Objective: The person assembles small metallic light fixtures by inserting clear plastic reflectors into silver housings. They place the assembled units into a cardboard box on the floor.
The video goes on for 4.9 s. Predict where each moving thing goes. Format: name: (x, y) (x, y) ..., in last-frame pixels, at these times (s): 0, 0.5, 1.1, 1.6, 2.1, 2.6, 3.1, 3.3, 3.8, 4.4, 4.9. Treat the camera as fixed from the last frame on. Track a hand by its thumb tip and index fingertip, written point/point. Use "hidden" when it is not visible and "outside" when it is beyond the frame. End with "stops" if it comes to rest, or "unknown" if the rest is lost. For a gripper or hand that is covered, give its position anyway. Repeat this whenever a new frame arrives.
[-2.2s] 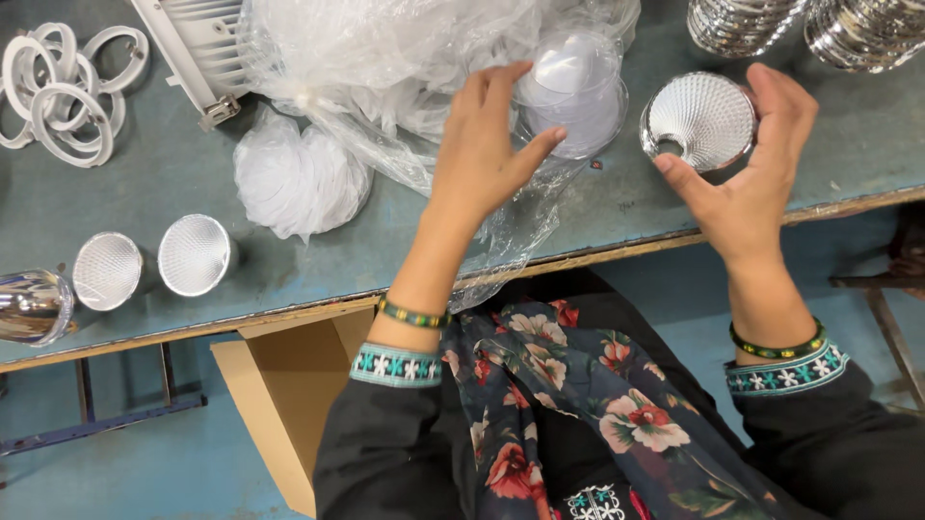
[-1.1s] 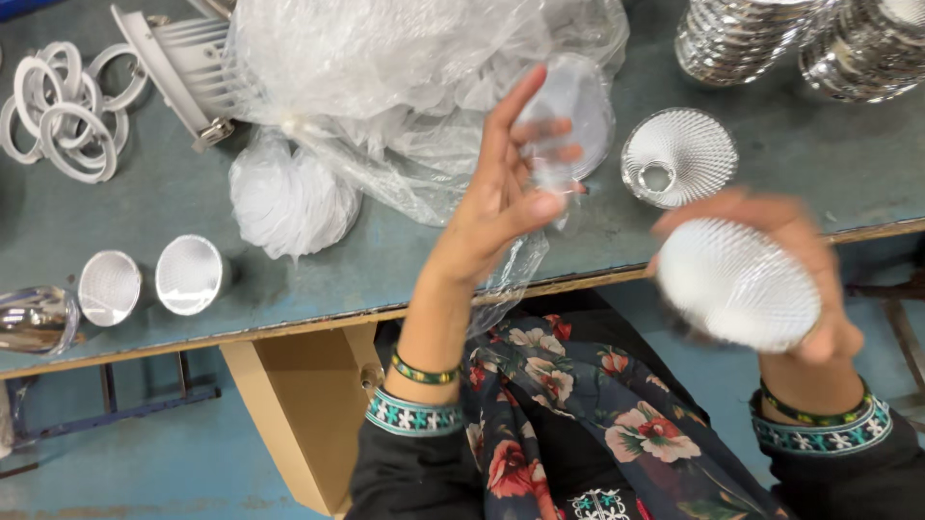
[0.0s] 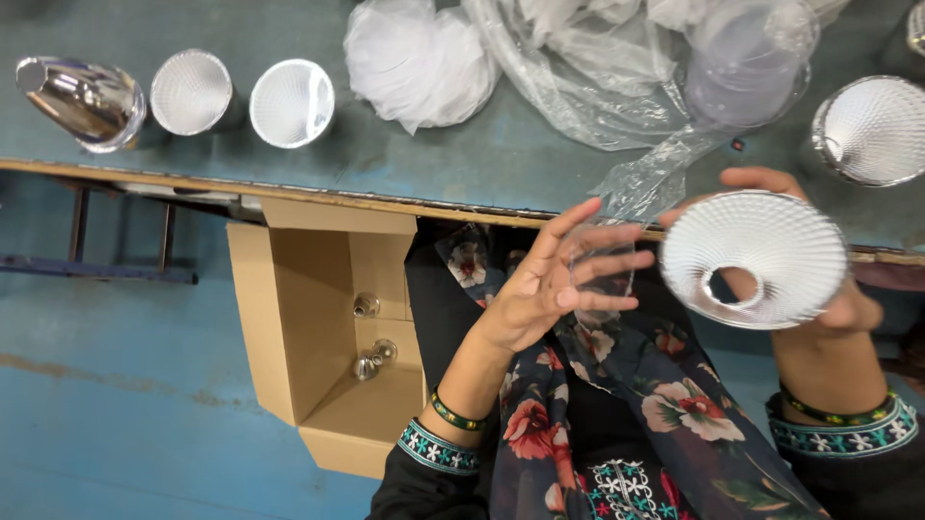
silver faceted reflector cup: (753, 260) (667, 253) (666, 229) (645, 260) (646, 258) (644, 260) (642, 264) (627, 268) (654, 264) (650, 279) (653, 277)
clear plastic lens disc: (603, 270) (561, 264) (590, 250) (622, 257) (617, 265) (617, 267) (617, 272) (616, 268) (654, 265) (654, 287) (657, 285)
left hand: (573, 293)/(594, 197) (553, 283)/(535, 194) (612, 298)/(569, 191) (644, 321)/(620, 225) (646, 323)/(624, 225) (644, 326)/(621, 226) (642, 326)/(620, 225) (634, 325)/(631, 239) (644, 313)/(608, 217) (638, 308)/(608, 240) (640, 306)/(610, 242)
right hand: (828, 314)/(732, 184) (714, 283)/(676, 191) (712, 231)/(672, 187) (660, 257)/(638, 217) (644, 266)/(633, 217) (641, 268)/(630, 217) (637, 272)/(626, 223) (636, 291)/(625, 221) (660, 271)/(651, 212) (664, 277)/(660, 253) (669, 275)/(664, 254)

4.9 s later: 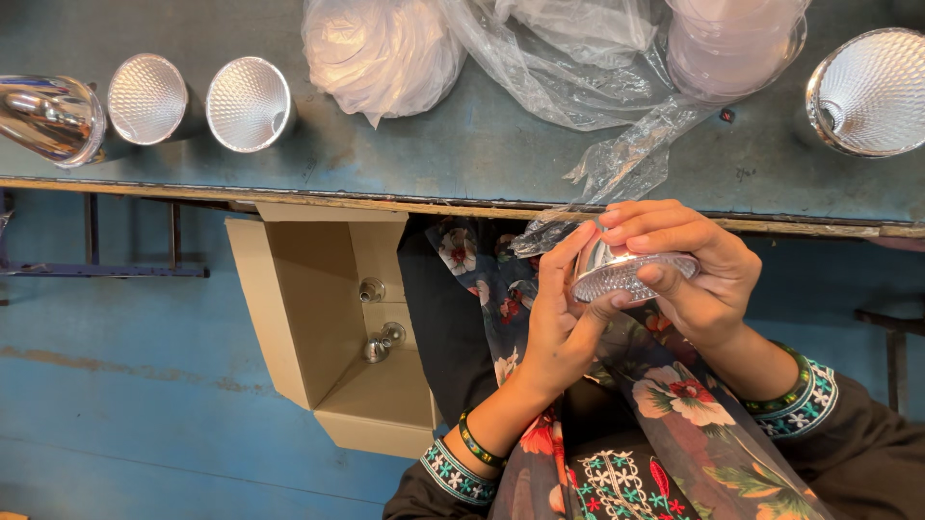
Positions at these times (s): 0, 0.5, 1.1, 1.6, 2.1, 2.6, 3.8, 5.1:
silver faceted reflector cup: (630, 269) (628, 267) (595, 267) (606, 278) (604, 278) (584, 281) (158, 171) (139, 117)
clear plastic lens disc: (634, 277) (634, 277) (598, 276) (612, 292) (610, 292) (590, 290) hidden hidden
left hand: (622, 297)/(588, 231) (621, 297)/(586, 232) (592, 281)/(567, 232) (614, 294)/(597, 241) (615, 293)/(596, 239) (584, 286)/(567, 236) (254, 201)/(158, 171) (207, 158)/(109, 59)
right hand: (643, 269)/(638, 246) (646, 268)/(637, 249) (628, 267)/(624, 227) (624, 285)/(611, 264) (627, 281)/(610, 266) (618, 287)/(588, 229) (596, 221)/(586, 194) (605, 221)/(596, 207)

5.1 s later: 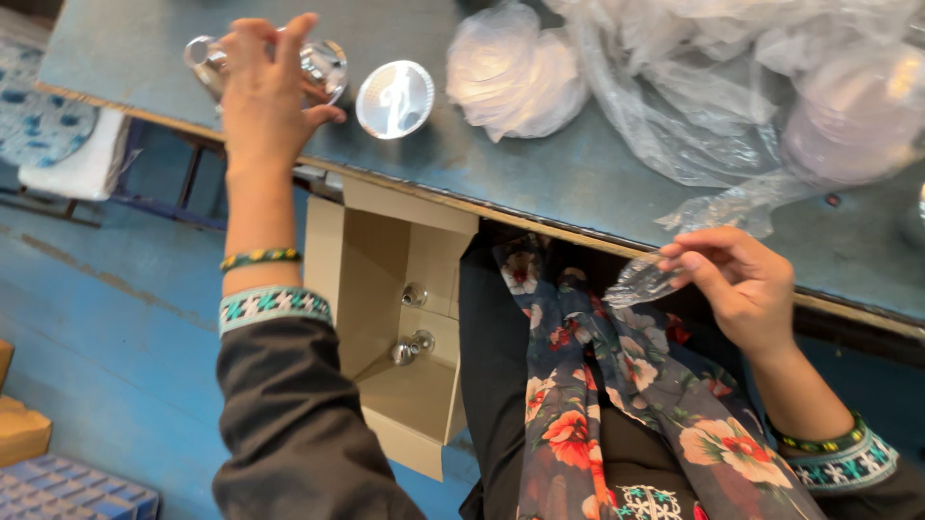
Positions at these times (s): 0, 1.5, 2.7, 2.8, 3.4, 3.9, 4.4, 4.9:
silver faceted reflector cup: (306, 72) (321, 56) stops
silver faceted reflector cup: outside outside outside outside (812, 322) (772, 309) (706, 299) (688, 305)
clear plastic lens disc: hidden hidden (662, 261) (660, 257) (669, 299) (649, 297) (683, 306) (680, 306)
left hand: (338, 122)/(302, 21) (809, 153)/(826, 45) (618, 263)/(652, 193) (610, 254)/(642, 195) (632, 314)/(662, 258) (636, 343)/(647, 240) (678, 369)/(691, 267) (677, 359)/(708, 289)
right hand: (686, 256)/(679, 242) (725, 282)/(723, 275) outside outside outside/(757, 253) (865, 354)/(750, 241) (764, 335)/(701, 241) (757, 312)/(679, 256)

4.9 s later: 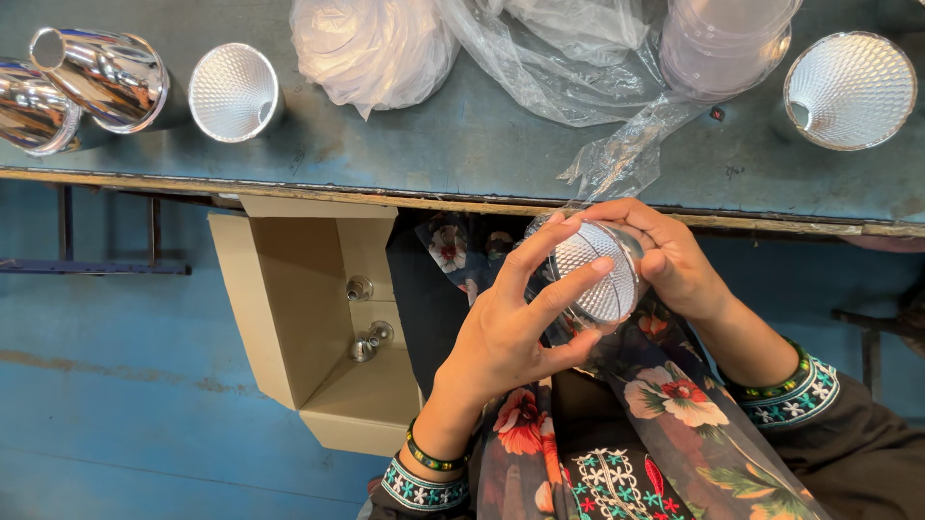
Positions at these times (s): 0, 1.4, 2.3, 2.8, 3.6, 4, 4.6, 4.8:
clear plastic lens disc: (590, 276) (586, 286) (581, 281) (571, 272) (595, 273) (610, 287) stops
left hand: (597, 330)/(603, 261) (595, 334)/(589, 263) (600, 333)/(585, 255) (593, 322)/(576, 244) (577, 311)/(530, 233) (592, 307)/(572, 237) (598, 304)/(584, 234) (597, 303)/(580, 234)
right hand: (661, 268)/(588, 218) (638, 249)/(592, 241) (634, 250)/(591, 236) (627, 233)/(576, 231) (595, 287)/(577, 211) (595, 304)/(594, 264) (595, 300)/(600, 273) (601, 296)/(602, 275)

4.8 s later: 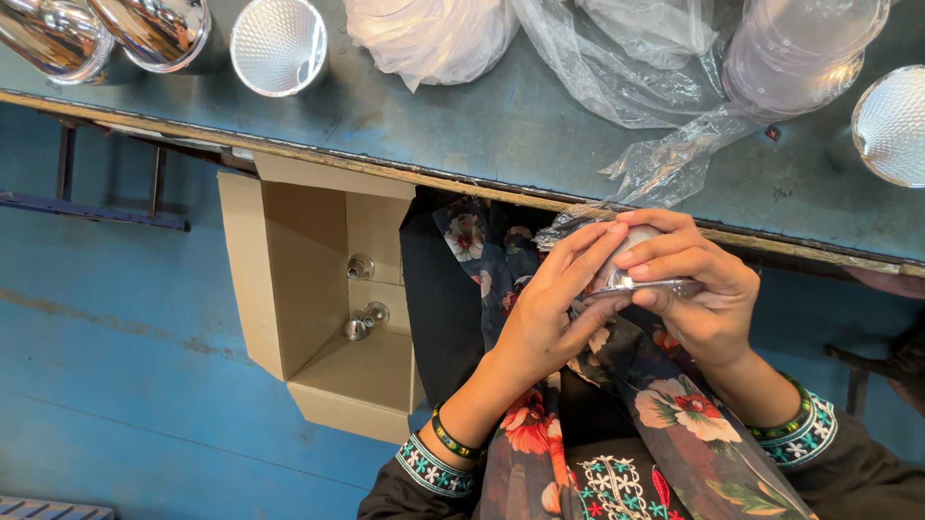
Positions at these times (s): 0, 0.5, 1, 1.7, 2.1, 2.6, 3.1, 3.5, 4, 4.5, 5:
silver faceted reflector cup: (633, 269) (612, 258) (611, 273) (606, 271) (604, 268) (326, 122) (266, 39) (274, 40) (302, 10) stops
silver faceted reflector cup: (892, 126) (892, 126) (892, 126) (892, 126) (892, 126) (892, 126) (892, 126) (892, 126) (892, 126) (892, 126) outside
clear plastic lens disc: (642, 290) (616, 276) (621, 296) (614, 295) (625, 282) hidden hidden hidden hidden hidden hidden
left hand: (627, 306)/(622, 233) (621, 289)/(595, 235) (628, 307)/(619, 254) (627, 307)/(614, 261) (613, 308)/(600, 239) (390, 170)/(320, 112) (305, 104)/(266, 8) (312, 108)/(282, 10) (444, 105)/(432, 52) (547, 117)/(546, 88) (783, 101)/(830, 10)
right hand: (635, 300)/(639, 277) (675, 273)/(665, 236) (632, 305)/(631, 278) (627, 299)/(629, 276) (633, 273)/(629, 253) (659, 205)/(657, 181) (652, 199)/(646, 194) (650, 204)/(645, 195) (645, 204)/(637, 197) (836, 178)/outside outside

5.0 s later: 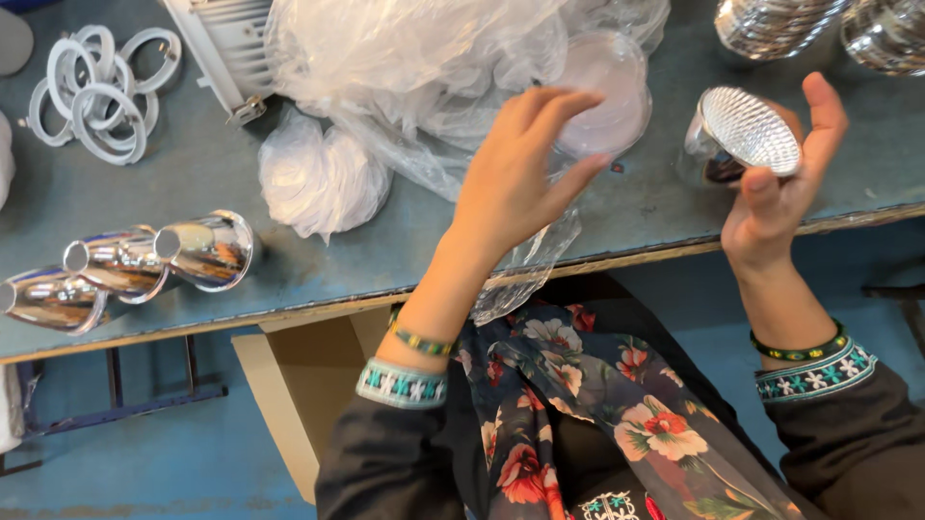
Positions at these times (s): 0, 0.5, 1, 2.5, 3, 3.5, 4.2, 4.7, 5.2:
silver faceted reflector cup: (740, 136) (749, 164) (744, 160) (544, 292) (539, 293) (539, 290) (549, 296) (527, 288) (536, 314)
clear plastic lens disc: hidden hidden (582, 164) (525, 299) (530, 297) (537, 295) (552, 309) (529, 297) (537, 325)
left hand: (592, 167)/(583, 105) (613, 130)/(626, 39) (605, 228)/(585, 104) (568, 349)/(522, 269) (570, 343)/(514, 268) (558, 328)/(517, 271) (544, 325)/(520, 272) (526, 311)/(487, 270) (534, 326)/(512, 288)
right hand: (757, 178)/(810, 92) (802, 194)/(786, 108) (781, 205)/(762, 116) (564, 275)/(533, 253) (564, 269)/(532, 257) (544, 307)/(528, 245) (550, 313)/(542, 292) (568, 265)/(564, 261) (531, 319)/(527, 296)

